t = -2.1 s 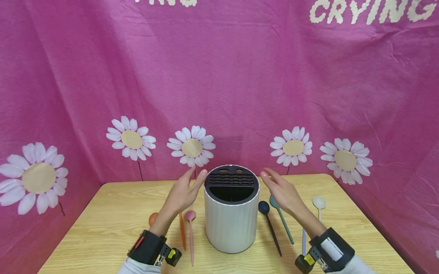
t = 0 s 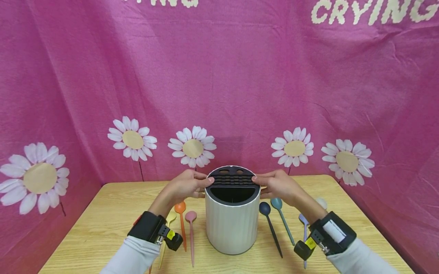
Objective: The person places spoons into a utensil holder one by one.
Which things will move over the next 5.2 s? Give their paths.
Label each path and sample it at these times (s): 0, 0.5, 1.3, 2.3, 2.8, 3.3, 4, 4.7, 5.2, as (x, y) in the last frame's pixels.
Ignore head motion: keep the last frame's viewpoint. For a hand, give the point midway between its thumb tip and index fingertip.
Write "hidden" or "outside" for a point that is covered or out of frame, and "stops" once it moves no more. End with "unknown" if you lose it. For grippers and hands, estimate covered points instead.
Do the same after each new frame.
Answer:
right hand: (253, 177) (252, 178) (258, 174) (269, 206) (269, 213) (269, 216) (271, 215) stops

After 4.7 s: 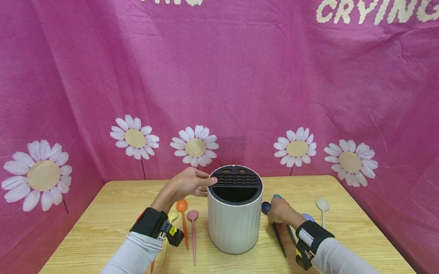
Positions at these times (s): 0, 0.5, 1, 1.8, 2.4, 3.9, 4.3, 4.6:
navy blue spoon: (275, 228) (276, 227) (276, 223) (276, 194) (274, 174) (256, 152) (254, 165) (254, 174)
right hand: (274, 216) (274, 214) (274, 212) (273, 181) (271, 165) (257, 146) (256, 158) (255, 167)

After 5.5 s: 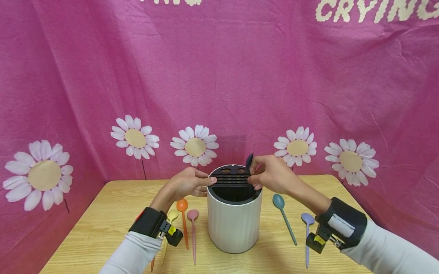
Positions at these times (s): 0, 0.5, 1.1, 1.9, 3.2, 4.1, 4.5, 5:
navy blue spoon: (252, 185) (252, 186) (251, 187) (232, 199) stops
right hand: (251, 177) (252, 178) (251, 179) (252, 179) (266, 161) (277, 180) (280, 189) (282, 201)

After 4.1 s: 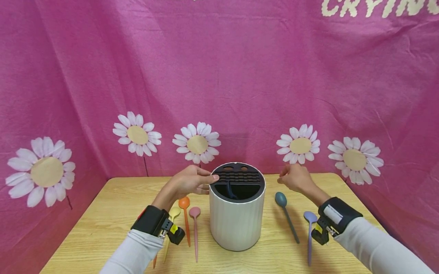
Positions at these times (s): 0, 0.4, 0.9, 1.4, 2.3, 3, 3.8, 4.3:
right hand: (280, 178) (283, 188) (285, 199) (285, 207) (288, 207) (287, 208) (287, 206) (283, 201)

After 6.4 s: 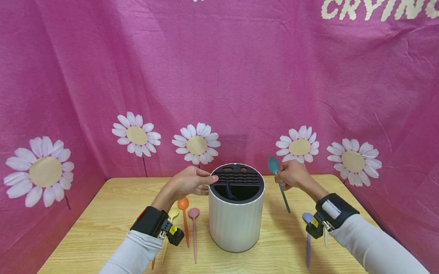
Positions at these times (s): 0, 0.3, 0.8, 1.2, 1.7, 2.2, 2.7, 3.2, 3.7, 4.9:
teal spoon: (281, 185) (278, 177) (273, 167) (269, 158) (265, 145) (263, 140) (258, 148) (256, 158) (255, 169) (250, 179)
right hand: (277, 177) (277, 170) (272, 161) (269, 152) (266, 142) (263, 137) (259, 143) (257, 153) (256, 164) (253, 176)

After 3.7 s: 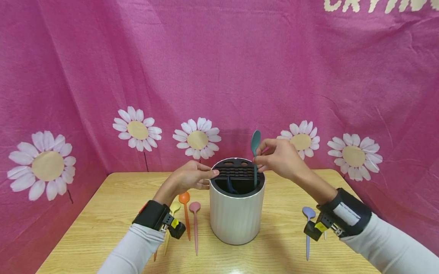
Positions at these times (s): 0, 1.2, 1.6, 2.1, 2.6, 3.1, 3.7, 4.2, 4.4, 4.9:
teal spoon: (255, 164) (251, 174) (251, 175) (251, 175) (251, 175) (251, 176) (235, 190) stops
right hand: (257, 159) (254, 170) (253, 172) (253, 172) (253, 172) (252, 173) (251, 173) (251, 173) (251, 173) (260, 166)

